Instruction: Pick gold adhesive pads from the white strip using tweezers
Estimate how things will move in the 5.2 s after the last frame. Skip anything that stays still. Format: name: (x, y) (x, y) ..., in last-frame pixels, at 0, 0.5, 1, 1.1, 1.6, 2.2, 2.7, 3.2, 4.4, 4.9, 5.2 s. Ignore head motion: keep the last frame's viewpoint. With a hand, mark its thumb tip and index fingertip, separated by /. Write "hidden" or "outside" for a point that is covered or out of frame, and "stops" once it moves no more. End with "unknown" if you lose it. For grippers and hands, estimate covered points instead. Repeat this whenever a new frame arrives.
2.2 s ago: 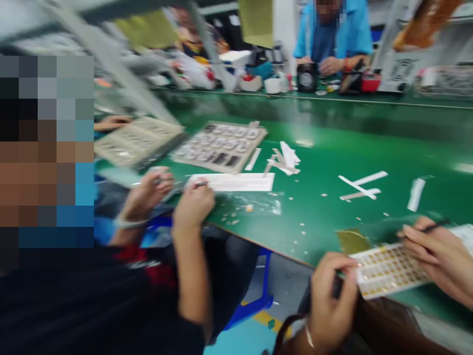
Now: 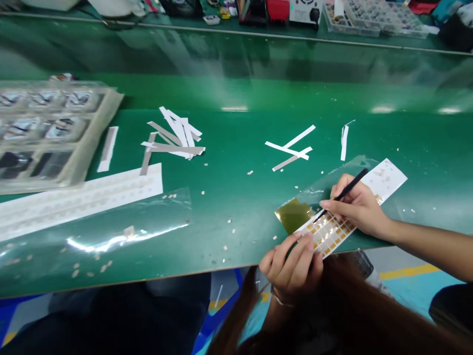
black tweezers: (341, 195) (341, 196) (342, 195) (342, 195) (354, 198) (346, 208) (333, 202) (330, 200) (335, 197) (339, 178) (337, 179)
left hand: (316, 251)/(313, 249) (315, 252)/(311, 249) (315, 251)/(310, 248) (315, 251)/(311, 246) (311, 280)/(305, 261) (317, 282)/(313, 254) (305, 259)/(308, 254) (306, 257)/(310, 255) (305, 259)/(309, 253) (308, 262)/(307, 254) (310, 262)/(307, 254)
right hand: (322, 207)/(340, 197) (321, 208)/(339, 199) (320, 212)/(339, 198) (321, 213)/(339, 198) (342, 210)/(357, 195) (332, 223)/(349, 206) (314, 221)/(332, 202) (309, 220)/(328, 203) (315, 211)/(334, 199) (317, 185)/(337, 176) (314, 188)/(336, 177)

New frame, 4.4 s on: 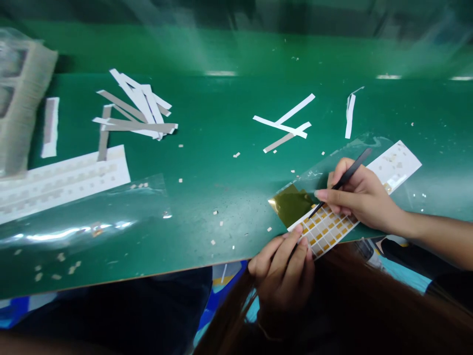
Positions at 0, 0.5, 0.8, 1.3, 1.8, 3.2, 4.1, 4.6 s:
black tweezers: (340, 183) (345, 159) (342, 161) (377, 159) (334, 188) (331, 185) (341, 162) (352, 158)
white strip of gold adhesive pads: (355, 199) (355, 199) (355, 200) (361, 214) (357, 197) (356, 194) (357, 197) (358, 198)
left hand: (304, 249)/(308, 243) (307, 252)/(306, 245) (309, 251)/(306, 245) (325, 253)/(312, 238) (319, 254)/(311, 238) (318, 252)/(311, 238) (321, 255)/(311, 239) (324, 255)/(312, 239)
right hand: (316, 201)/(338, 186) (317, 168)/(341, 158) (314, 173)/(340, 159) (345, 169)/(375, 157) (313, 208)/(336, 188) (304, 203)/(330, 187) (317, 170)/(341, 160) (336, 162)/(359, 153)

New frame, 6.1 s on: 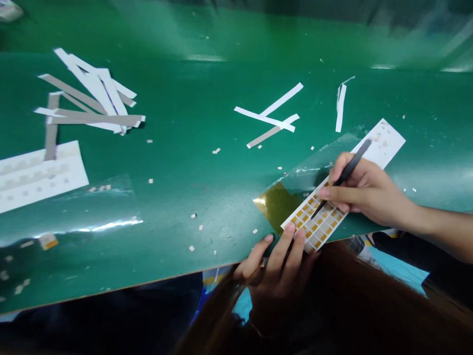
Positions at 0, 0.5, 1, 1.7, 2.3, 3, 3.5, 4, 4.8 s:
black tweezers: (341, 179) (333, 159) (355, 156) (340, 183) (339, 182) (336, 180) (354, 160) (335, 161) (345, 178)
right hand: (315, 196)/(339, 180) (306, 172)/(334, 156) (327, 165)/(353, 153) (316, 207)/(339, 185) (315, 199)/(337, 183) (313, 198)/(334, 183) (326, 177)/(347, 164) (309, 180)/(334, 163) (321, 198)/(342, 179)

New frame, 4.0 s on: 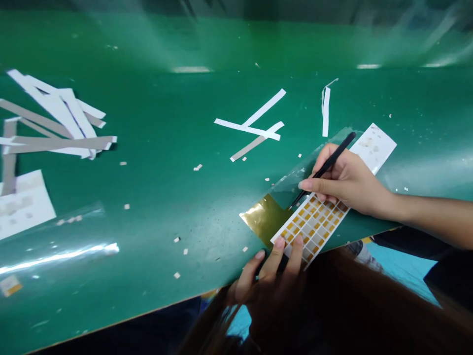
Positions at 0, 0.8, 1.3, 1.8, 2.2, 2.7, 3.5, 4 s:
black tweezers: (322, 170) (334, 185) (334, 183) (333, 183) (348, 172) (324, 172) (358, 186) (341, 185)
left hand: (304, 256)/(303, 246) (305, 248)/(301, 240) (300, 250)/(299, 244) (302, 250)/(298, 240) (305, 249)/(299, 236) (308, 249)/(304, 234) (313, 258)/(299, 236) (306, 253)/(304, 238)
right hand: (297, 191)/(322, 170) (311, 209)/(332, 186) (309, 206)/(330, 185) (309, 207)/(329, 186) (320, 192)/(342, 171) (298, 193)/(325, 173) (327, 199)/(350, 187) (318, 204)/(340, 187)

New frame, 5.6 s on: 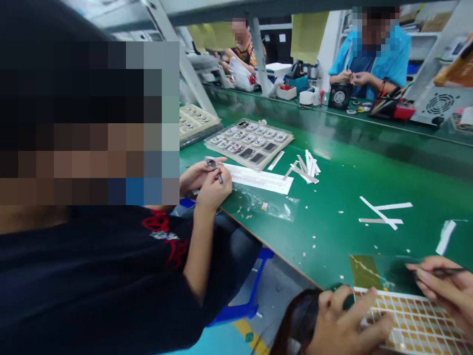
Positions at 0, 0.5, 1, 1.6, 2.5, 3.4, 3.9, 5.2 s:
black tweezers: (442, 273) (413, 255) (409, 254) (413, 254) (458, 316) (458, 318) (459, 319) (417, 255)
white strip of gold adhesive pads: (442, 328) (443, 329) (443, 330) (437, 325) (426, 313) (427, 314) (428, 315) (431, 313)
left hand: (393, 349)/(391, 321) (387, 350)/(391, 320) (387, 350)/(393, 321) (389, 347)/(392, 319) (381, 353)/(388, 330) outside/(385, 331) (382, 354)/(384, 329) (385, 351)/(391, 326)
right hand: (415, 268)/(419, 270) (395, 250)/(402, 253) (392, 249)/(399, 253) (392, 249)/(398, 252) (430, 311)/(446, 317) (427, 312)/(445, 323) (428, 311)/(443, 321) (394, 253)/(405, 254)

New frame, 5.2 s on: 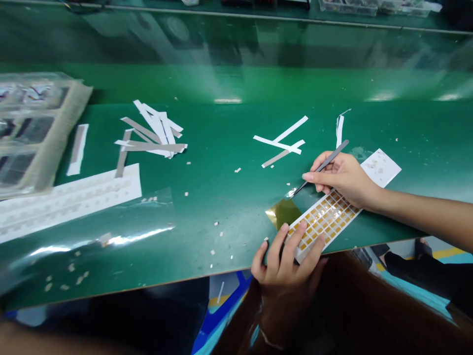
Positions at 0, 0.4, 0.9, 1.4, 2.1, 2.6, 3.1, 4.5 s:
black tweezers: (320, 169) (320, 170) (320, 169) (319, 170) (335, 171) (346, 201) (344, 200) (324, 173)
left hand: (323, 255)/(321, 237) (325, 257)/(322, 237) (324, 255)/(322, 237) (324, 255)/(322, 237) (325, 260)/(322, 241) (327, 260)/(319, 244) (323, 261)/(319, 247) (321, 259)/(325, 238)
right hand: (301, 180)/(313, 173) (301, 181)/(313, 174) (301, 181)/(313, 174) (300, 180)/(312, 175) (318, 178)/(333, 174) (329, 221)/(343, 209) (326, 215)/(339, 209) (308, 182)/(318, 178)

